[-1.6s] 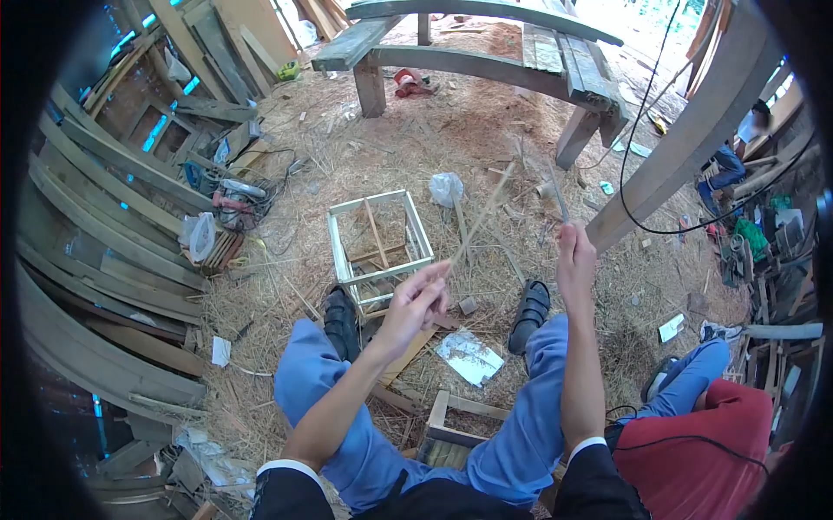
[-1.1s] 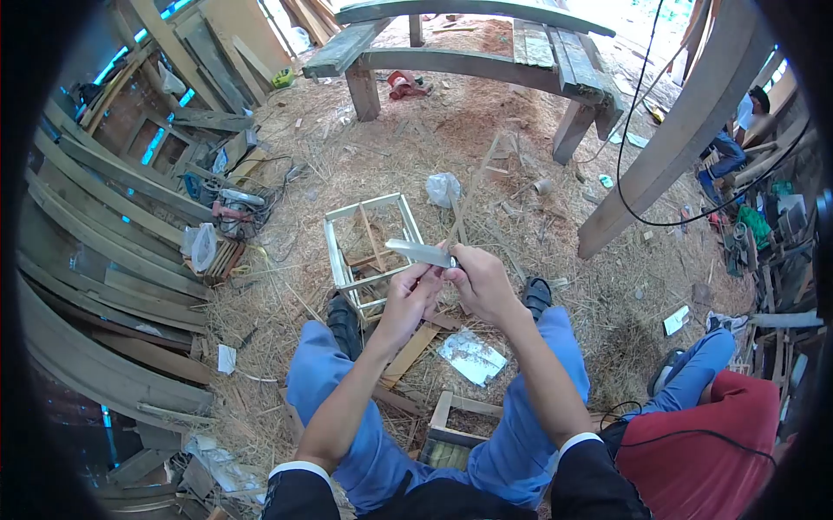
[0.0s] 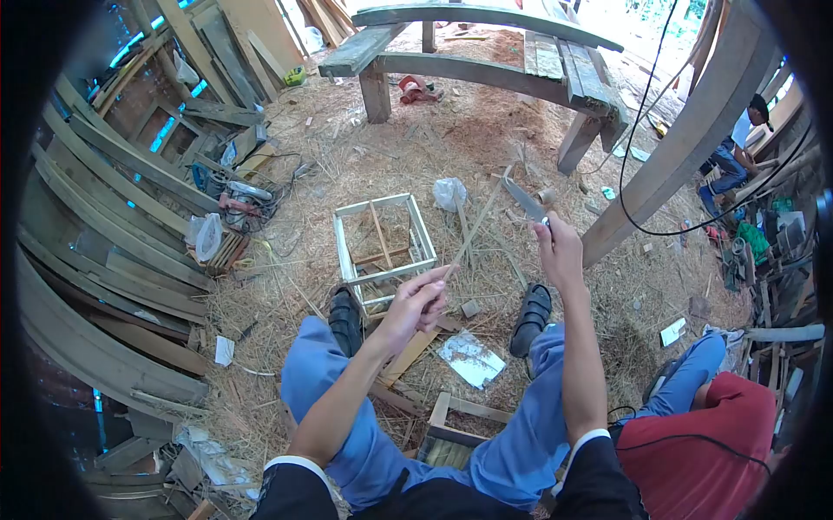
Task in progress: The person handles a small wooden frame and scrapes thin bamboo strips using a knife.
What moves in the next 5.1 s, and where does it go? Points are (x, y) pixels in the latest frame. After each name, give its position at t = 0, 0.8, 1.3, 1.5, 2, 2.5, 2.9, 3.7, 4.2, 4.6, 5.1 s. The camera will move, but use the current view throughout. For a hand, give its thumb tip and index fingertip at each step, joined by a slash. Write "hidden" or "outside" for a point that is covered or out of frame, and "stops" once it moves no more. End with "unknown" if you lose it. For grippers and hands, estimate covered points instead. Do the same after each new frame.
knife with dark handle: (531, 208) (445, 264) (462, 272) (488, 246) (496, 220) (475, 285) (470, 293) (500, 290) (517, 263) (535, 250) (493, 270)
thin bamboo strip: (449, 270) (455, 256) (468, 264) (459, 264) (413, 260) (453, 276) (464, 289) (475, 296) (451, 302) stops
left hand: (443, 283)/(455, 267) (444, 274)/(456, 281) (459, 284)/(467, 285) (452, 278)/(465, 278) (411, 264)/(421, 273) (455, 278)/(463, 280) (463, 299)/(467, 294) (470, 309)/(476, 318) (455, 300)/(458, 314) (450, 310)/(452, 313) (448, 302)/(457, 311)
right hand: (537, 224)/(546, 232) (457, 280)/(479, 270) (474, 284)/(493, 272) (499, 258)/(515, 253) (505, 235)/(511, 227) (483, 299)/(488, 295) (481, 305)/(489, 297) (509, 300)/(525, 292) (522, 278)/(535, 283) (546, 264)/(553, 268) (498, 284)/(510, 288)

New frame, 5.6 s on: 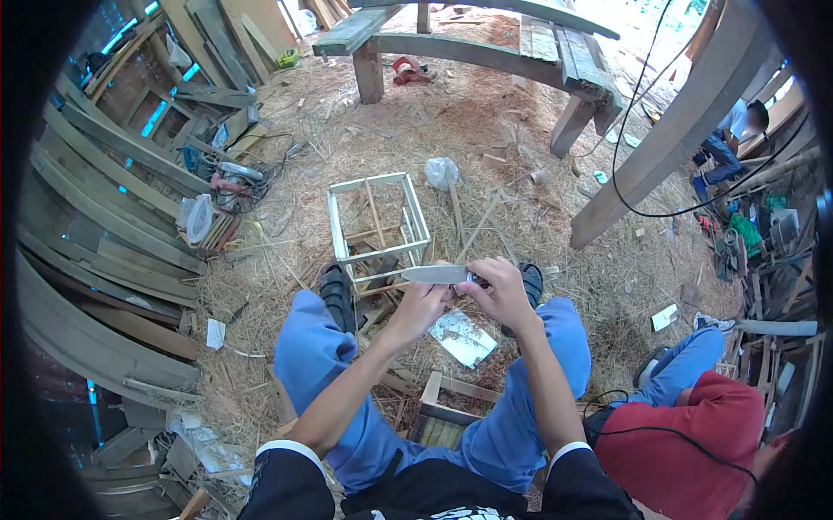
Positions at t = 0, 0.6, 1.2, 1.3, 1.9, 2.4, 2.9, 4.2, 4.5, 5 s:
knife with dark handle: (446, 274) (472, 269) (498, 236) (485, 241) (479, 255) (454, 264) (528, 223) (451, 287) (513, 238) (431, 281)
thin bamboo strip: (446, 279) (457, 277) (422, 280) (423, 275) (424, 280) (445, 273) (424, 299) (445, 298) (430, 294) (432, 285)
left hand: (453, 274)/(458, 283) (458, 273)/(459, 290) (427, 267)/(425, 296) (425, 258)/(426, 290) (421, 259)/(429, 282) (445, 271)/(452, 285) (430, 297)/(438, 307) (446, 300)/(459, 288) (432, 295)/(437, 291) (435, 281)/(439, 269)
right hand: (458, 289)/(468, 271) (485, 278)/(498, 264) (505, 253)/(513, 256) (492, 256)/(502, 257) (490, 272)/(499, 262) (467, 282)/(474, 268) (539, 241)/(541, 248) (462, 289)/(476, 272) (522, 254)/(521, 258) (443, 292)/(453, 273)

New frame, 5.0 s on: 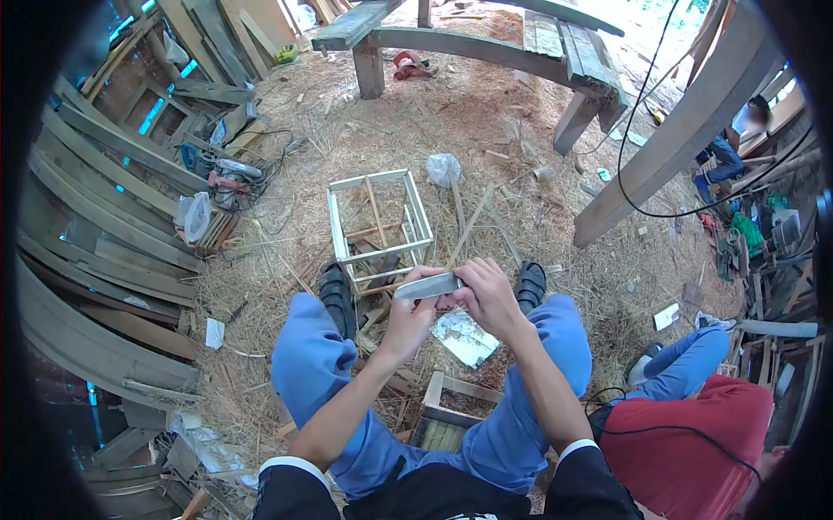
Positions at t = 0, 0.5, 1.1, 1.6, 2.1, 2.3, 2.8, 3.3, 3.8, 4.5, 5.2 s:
knife with dark handle: (436, 285) (444, 289) (547, 242) (471, 257) (491, 249) (483, 247) (443, 261) (453, 278) (548, 217) (444, 261) (442, 273)
left hand: (441, 285)/(444, 272) (447, 291)/(450, 283) (428, 279)/(440, 271) (443, 268)/(460, 264) (446, 278)/(456, 250) (445, 276)/(453, 250) (443, 272)/(450, 251) (446, 288)/(454, 296) (428, 280)/(438, 261) (452, 271)/(459, 254) (446, 286)/(450, 285)
right hand: (449, 296)/(458, 277) (455, 299)/(468, 280) (556, 262)/(556, 268) (486, 272)/(492, 266) (506, 263)/(509, 261) (497, 263)/(501, 261) (458, 278)/(465, 265) (465, 289)/(477, 272) (555, 235)/(553, 243) (459, 276)/(466, 267) (455, 288)/(471, 276)

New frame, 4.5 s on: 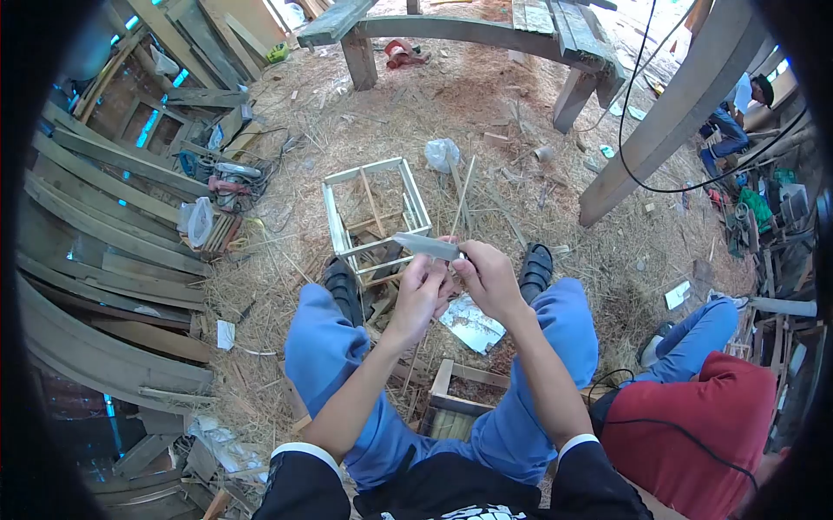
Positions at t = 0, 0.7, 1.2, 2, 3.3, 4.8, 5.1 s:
knife with dark handle: (436, 248) (434, 261) (491, 231) (452, 278) (452, 254) (488, 218) (444, 245)
thin bamboo strip: (442, 268) (431, 280) (431, 286) (452, 290) (439, 274) (417, 267) (427, 268)
left hand: (444, 259)/(452, 240) (438, 275)/(443, 273) (444, 287)/(448, 267) (456, 282)/(467, 280) (444, 268)/(450, 270) (419, 260)/(422, 240) (434, 261)/(432, 237)
right hand: (452, 263)/(459, 253) (448, 276)/(465, 263) (501, 254)/(509, 255) (466, 297)/(475, 280) (467, 267)/(477, 244) (495, 235)/(506, 236) (458, 259)/(475, 256)

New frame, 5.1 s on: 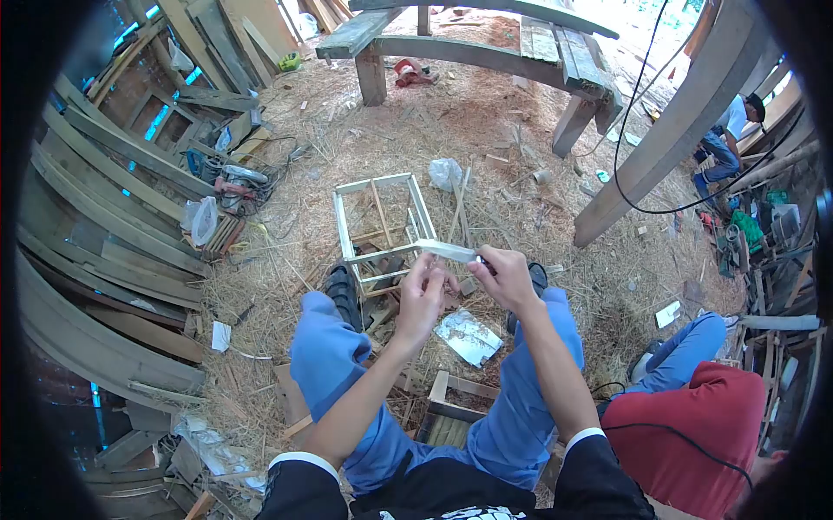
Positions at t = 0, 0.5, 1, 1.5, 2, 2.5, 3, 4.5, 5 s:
knife with dark handle: (454, 252) (474, 258) (525, 215) (453, 259) (458, 268) (536, 194) (478, 227) (432, 267) (444, 277)
thin bamboo strip: (439, 273) (458, 279) (434, 273) (453, 275) (454, 280) (462, 281) (426, 274) (427, 282) (438, 287)
left hand: (445, 266)/(444, 245) (459, 280)/(467, 261) (436, 260)/(438, 244) (456, 266)/(457, 245) (460, 277)/(465, 283) (464, 289)/(476, 268) (427, 270)/(431, 252) (435, 267)/(438, 248) (444, 279)/(448, 258)
right hand: (467, 265)/(482, 264) (480, 272)/(495, 261) (530, 235)/(535, 240) (478, 265)/(473, 250) (478, 273)/(477, 255) (547, 216)/(548, 214) (498, 239)/(502, 236) (455, 273)/(465, 260) (465, 285)/(474, 269)

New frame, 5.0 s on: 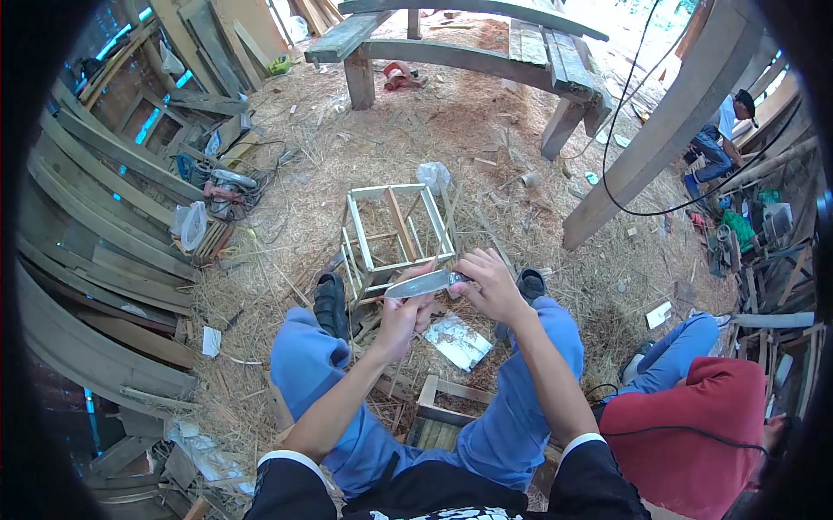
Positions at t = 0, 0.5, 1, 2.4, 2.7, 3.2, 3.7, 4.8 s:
knife with dark handle: (428, 283) (429, 285) (427, 270) (498, 214) (477, 213) (430, 264) (438, 274) (427, 270)
left hand: (429, 285)/(433, 264) (427, 287)/(432, 268) (425, 273)/(429, 257) (419, 274)/(427, 256) (430, 270)/(434, 253) (437, 271)/(445, 267) (444, 280)/(447, 285) (425, 287)/(431, 285)
right hand: (450, 291)/(459, 274) (453, 290)/(457, 273) (447, 280)/(455, 266) (512, 230)/(522, 246) (491, 232)/(499, 241) (451, 276)/(461, 263) (460, 283)/(473, 267) (446, 281)/(456, 269)

